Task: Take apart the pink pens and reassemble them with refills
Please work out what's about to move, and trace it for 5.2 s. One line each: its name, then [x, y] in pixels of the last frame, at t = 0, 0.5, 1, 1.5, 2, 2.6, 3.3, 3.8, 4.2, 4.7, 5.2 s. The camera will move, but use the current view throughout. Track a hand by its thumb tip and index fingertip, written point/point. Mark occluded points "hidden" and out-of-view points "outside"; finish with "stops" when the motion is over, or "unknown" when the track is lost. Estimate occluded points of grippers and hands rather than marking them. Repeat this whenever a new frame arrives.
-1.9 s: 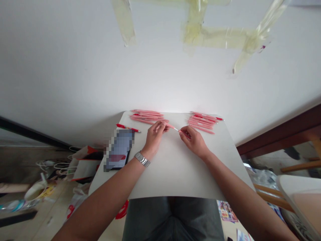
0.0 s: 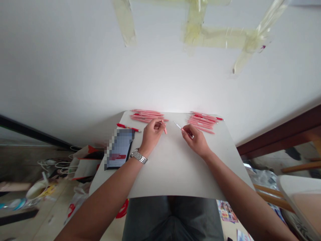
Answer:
pink pen front barrel: [165, 129] [164, 132] [164, 133] [163, 136] stops
left hand: [166, 123]/[165, 123] [166, 130]/[163, 131] [165, 131]/[162, 132] [166, 130]/[163, 130] [165, 125]/[165, 125] [169, 126]/[170, 124] [172, 128]/[171, 129] [174, 129]/[173, 130] [174, 129]/[173, 130] [167, 123]/[167, 123] [166, 123]/[163, 124]

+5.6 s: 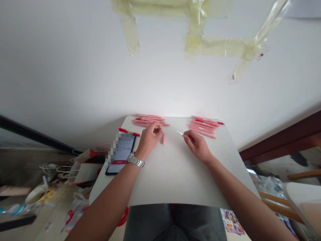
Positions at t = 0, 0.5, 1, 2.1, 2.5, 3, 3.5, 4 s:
left hand: [162, 130]/[163, 127] [161, 135]/[163, 135] [161, 136]/[163, 135] [163, 128]/[165, 126] [175, 135]/[175, 134] [177, 139]/[178, 136] [176, 137]/[176, 137] [174, 134]/[174, 134]

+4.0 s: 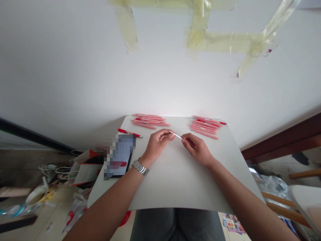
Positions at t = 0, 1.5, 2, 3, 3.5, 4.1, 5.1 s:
white pen refill: [177, 136] [170, 139] [168, 139] hidden hidden [168, 144] hidden
left hand: [175, 134]/[175, 135] [171, 132]/[171, 129] [170, 134]/[170, 129] [173, 140]/[172, 137] [172, 138]/[172, 137] [168, 136]/[168, 135] [172, 135]/[172, 136]

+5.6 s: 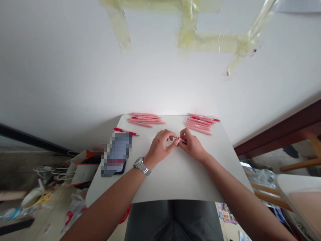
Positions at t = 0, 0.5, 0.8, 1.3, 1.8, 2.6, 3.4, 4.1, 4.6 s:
pink pen rear barrel with clip: [180, 140] [179, 140] [178, 135] [176, 133] [176, 132] [178, 132] [178, 133] stops
left hand: [177, 140]/[176, 140] [177, 140]/[176, 140] [171, 133]/[170, 133] [170, 132]/[169, 131] [169, 132]/[169, 131] [171, 135]/[171, 133] [166, 133]/[168, 130] [165, 134]/[168, 132] [168, 138]/[170, 135]
right hand: [178, 142]/[182, 138] [177, 143]/[180, 139] [178, 139]/[180, 132] [180, 136]/[179, 134] [180, 134]/[180, 131] [183, 132]/[181, 132] [181, 132]/[182, 132] stops

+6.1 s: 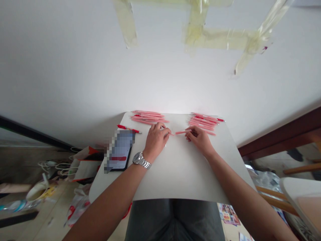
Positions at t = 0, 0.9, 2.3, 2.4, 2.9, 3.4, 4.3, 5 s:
left hand: [168, 134]/[172, 134] [170, 135]/[172, 133] [172, 138]/[173, 135] [172, 138]/[173, 136] [172, 138]/[172, 136] [173, 138]/[173, 135] [174, 135]/[175, 131] [175, 134]/[176, 132]

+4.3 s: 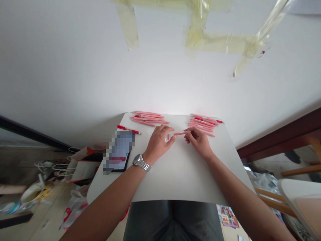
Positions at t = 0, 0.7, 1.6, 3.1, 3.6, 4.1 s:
left hand: [174, 136]/[175, 132] [175, 135]/[176, 133] [171, 132]/[173, 129] [158, 131]/[158, 133] [158, 134]/[161, 131] [158, 134]/[161, 131]
right hand: [186, 132]/[184, 132] [184, 134]/[183, 133] [185, 139]/[187, 141] [186, 135]/[193, 141] stops

